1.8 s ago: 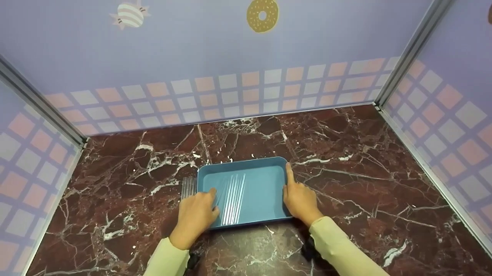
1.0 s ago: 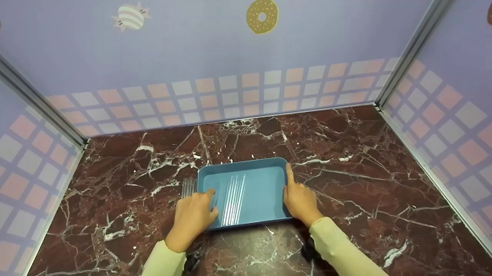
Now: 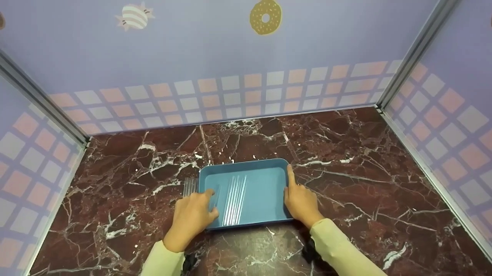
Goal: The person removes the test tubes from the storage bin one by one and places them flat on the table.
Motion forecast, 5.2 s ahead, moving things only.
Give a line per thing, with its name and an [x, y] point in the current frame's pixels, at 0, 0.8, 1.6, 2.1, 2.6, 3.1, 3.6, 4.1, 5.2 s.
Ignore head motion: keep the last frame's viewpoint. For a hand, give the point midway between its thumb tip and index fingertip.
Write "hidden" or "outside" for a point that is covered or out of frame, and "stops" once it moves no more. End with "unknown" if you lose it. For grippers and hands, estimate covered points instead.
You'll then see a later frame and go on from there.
clear glass test tube: [214, 197] [214, 197] [207, 193] [187, 188] [183, 190] [179, 194] [177, 197] [177, 200] [179, 201]
left hand: [211, 197] [210, 201] [207, 190] [186, 186] [181, 188] [177, 191] [176, 195] stops

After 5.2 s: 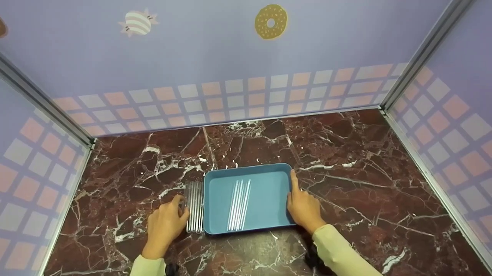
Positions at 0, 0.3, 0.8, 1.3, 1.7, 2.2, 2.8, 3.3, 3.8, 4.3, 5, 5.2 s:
left hand: [183, 200] [183, 199] [183, 201] [183, 201] [182, 202] [181, 200] [184, 197] [189, 195] [193, 194] [197, 192] [205, 191] [207, 191]

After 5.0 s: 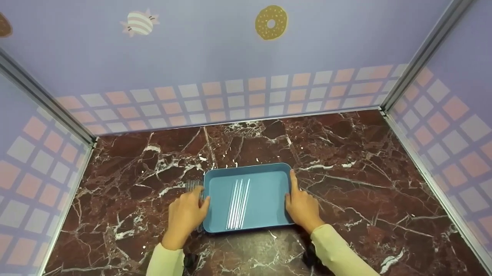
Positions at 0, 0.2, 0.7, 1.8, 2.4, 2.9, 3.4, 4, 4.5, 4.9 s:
left hand: [204, 190] [207, 190] [211, 190] [219, 190] [224, 191] [226, 192] [228, 193] stops

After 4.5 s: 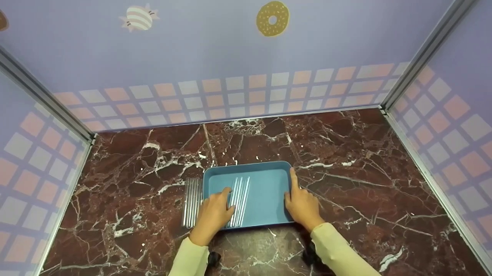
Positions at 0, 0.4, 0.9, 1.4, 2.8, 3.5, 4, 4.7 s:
clear glass test tube: [232, 202] [231, 202] [231, 201] [229, 201] [228, 199] [226, 198] [224, 196] [221, 195]
left hand: [231, 194] [230, 194] [228, 195] [228, 195] [226, 193] [224, 192] [223, 190] [219, 190]

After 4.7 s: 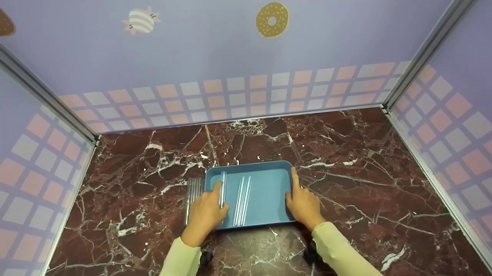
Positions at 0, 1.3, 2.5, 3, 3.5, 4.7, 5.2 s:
clear glass test tube: [222, 195] [213, 194] [203, 196] [199, 196] [196, 197] [186, 200] [184, 201]
left hand: [220, 189] [211, 189] [202, 190] [199, 191] [195, 192] [186, 193] [184, 193]

